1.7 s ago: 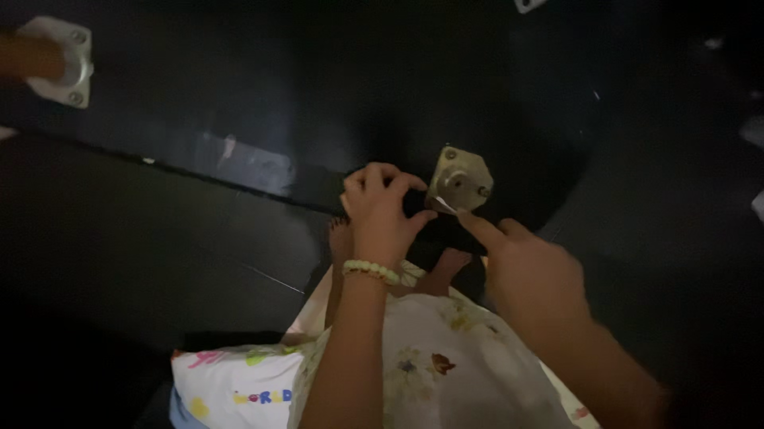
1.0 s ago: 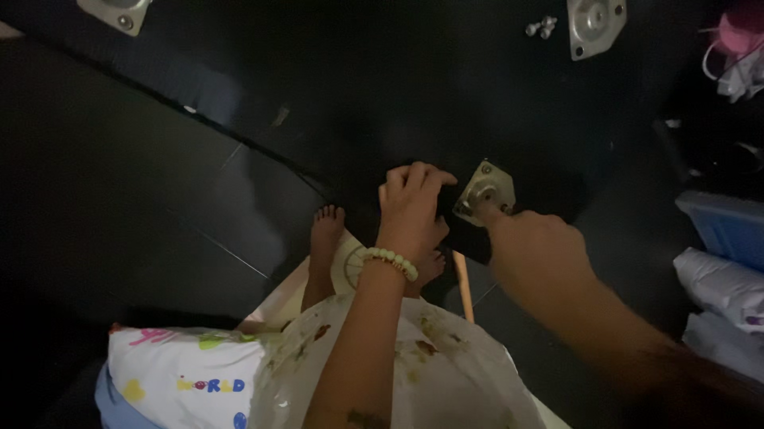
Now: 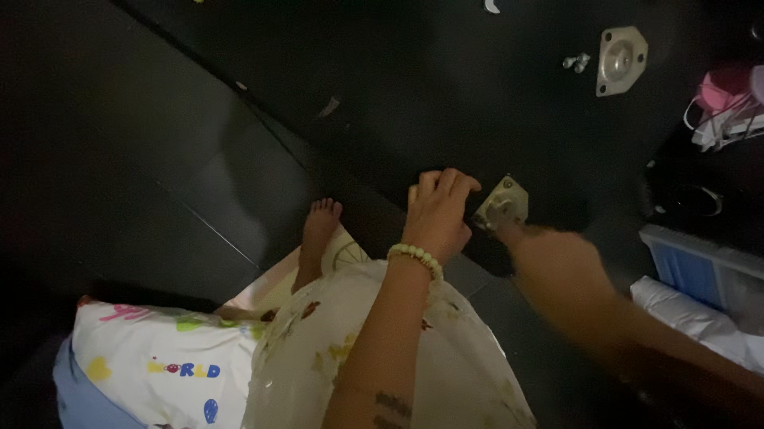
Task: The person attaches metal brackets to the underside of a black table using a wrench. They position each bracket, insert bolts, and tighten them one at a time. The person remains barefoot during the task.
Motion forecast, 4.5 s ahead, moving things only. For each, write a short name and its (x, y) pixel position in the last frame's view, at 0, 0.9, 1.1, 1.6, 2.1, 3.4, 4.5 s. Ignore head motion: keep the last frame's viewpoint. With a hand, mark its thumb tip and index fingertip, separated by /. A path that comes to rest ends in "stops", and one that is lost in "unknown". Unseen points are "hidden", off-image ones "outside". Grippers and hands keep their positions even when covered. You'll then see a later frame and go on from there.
small silver open-end wrench: (500, 234) (501, 231) (503, 235) (511, 239) (501, 240) (499, 241) (496, 249)
left hand: (458, 227)/(473, 185) (457, 205)/(465, 184) (453, 193)/(445, 166) (476, 223)/(396, 165) (471, 223)/(393, 166) (464, 225)/(385, 166) (462, 223)/(384, 167)
right hand: (522, 258)/(513, 240) (530, 269)/(520, 234) (521, 251)/(513, 225) (513, 242)/(514, 233) (522, 261)/(518, 248) (503, 255)/(514, 236) (515, 276)/(511, 242)

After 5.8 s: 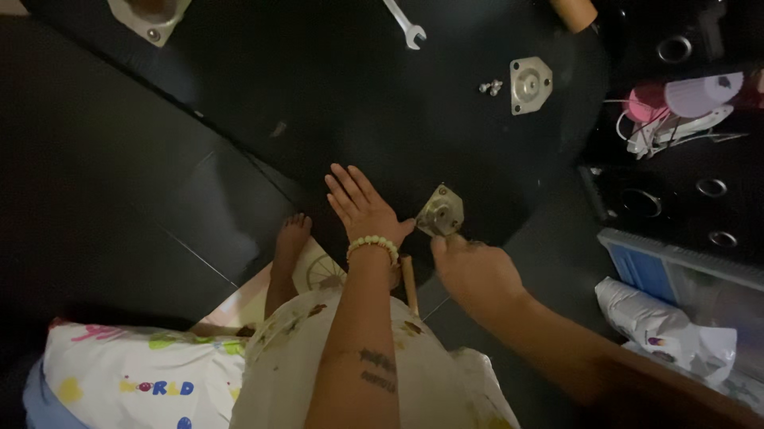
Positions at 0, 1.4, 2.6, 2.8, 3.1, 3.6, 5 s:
left hand: (416, 223)/(347, 169) (411, 217)/(351, 162) (405, 212)/(350, 161) (406, 214)/(349, 164) (406, 213)/(351, 163) (405, 213)/(350, 162) (405, 225)/(352, 169)
right hand: (465, 276)/(452, 249) (450, 230)/(450, 228) (457, 259)/(455, 239) (459, 272)/(450, 249) (441, 248)/(449, 236) (454, 266)/(456, 242) (449, 249)/(459, 243)

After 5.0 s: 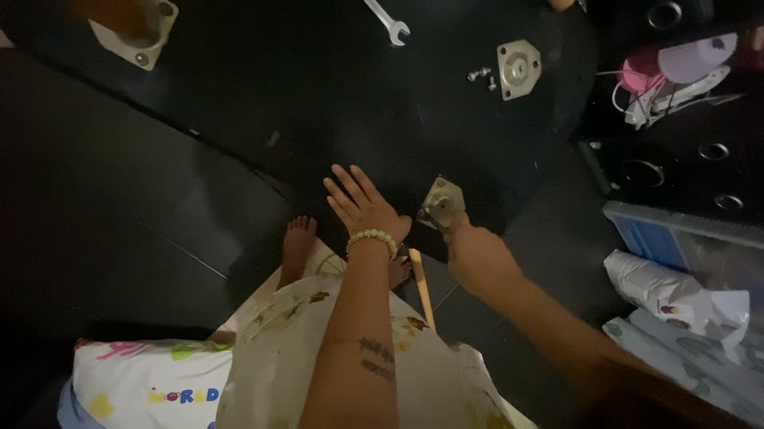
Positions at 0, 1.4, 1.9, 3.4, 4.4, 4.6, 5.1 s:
small silver open-end wrench: (444, 229) (449, 240) (443, 235) (447, 236) (437, 237) (435, 236) (428, 237)
right hand: (452, 240)/(461, 233) (449, 250)/(459, 237) (449, 250)/(459, 246) (458, 244)/(467, 229) (429, 243)/(440, 250) (457, 272)/(451, 246) (447, 297)/(435, 260)

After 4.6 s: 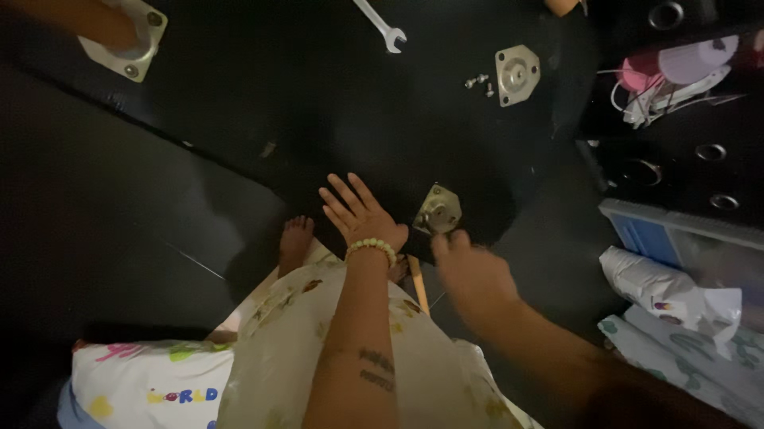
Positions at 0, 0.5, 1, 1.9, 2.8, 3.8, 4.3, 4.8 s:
small silver open-end wrench: (436, 238) (429, 239) (440, 231) (437, 234) (434, 239) (416, 231) (424, 239) (428, 228)
right hand: (458, 274)/(452, 248) (448, 299)/(436, 262) (445, 239)/(440, 233) (456, 255)/(448, 236) (428, 256)/(436, 257) (421, 265)/(430, 238) (415, 268)/(433, 256) (440, 234)/(449, 229)

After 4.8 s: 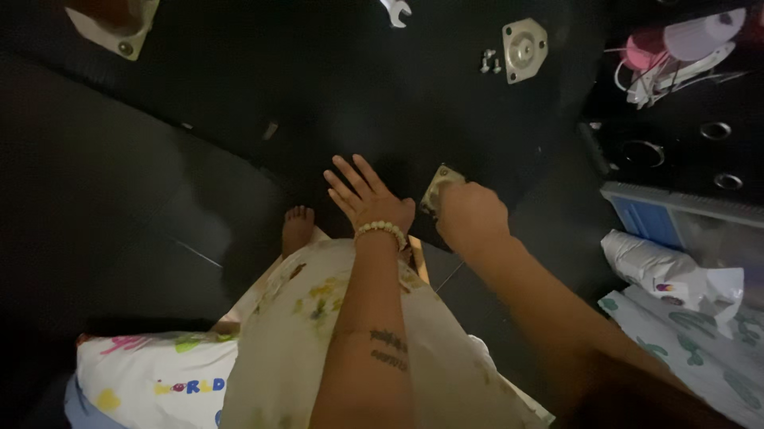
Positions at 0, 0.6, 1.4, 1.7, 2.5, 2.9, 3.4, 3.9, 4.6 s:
small silver open-end wrench: (434, 213) (443, 221) (470, 229) (464, 232) (464, 223) (454, 190) (448, 191) (446, 187) (464, 176)
left hand: (409, 201)/(350, 157) (407, 198)/(348, 156) (427, 218)/(349, 151) (420, 221)/(348, 152) (421, 219)/(350, 149) (425, 220)/(352, 150) (425, 212)/(352, 148) (422, 211)/(352, 147) (418, 215)/(349, 150)
right hand: (447, 219)/(456, 214) (458, 214)/(453, 222) (492, 255)/(485, 237) (484, 254)/(476, 239) (481, 241)/(477, 232) (444, 217)/(458, 216) (441, 210)/(451, 213) (439, 208)/(449, 210) (483, 189)/(476, 182)

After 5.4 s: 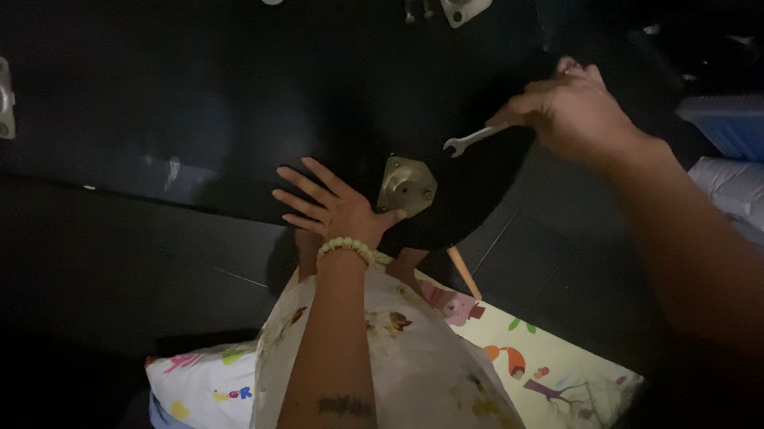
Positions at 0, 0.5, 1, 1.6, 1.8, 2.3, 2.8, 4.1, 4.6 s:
small silver open-end wrench: (479, 136) (446, 130) (466, 125) (478, 198) (464, 216) (443, 219) (452, 210) (462, 174) (431, 184)
right hand: (517, 119)/(496, 124) (477, 96)/(455, 105) (490, 95)/(471, 102) (507, 211)/(487, 180) (502, 233)/(472, 208) (451, 265)/(451, 226) (468, 210)/(464, 203) (448, 213)/(461, 204) (428, 204)/(445, 198)

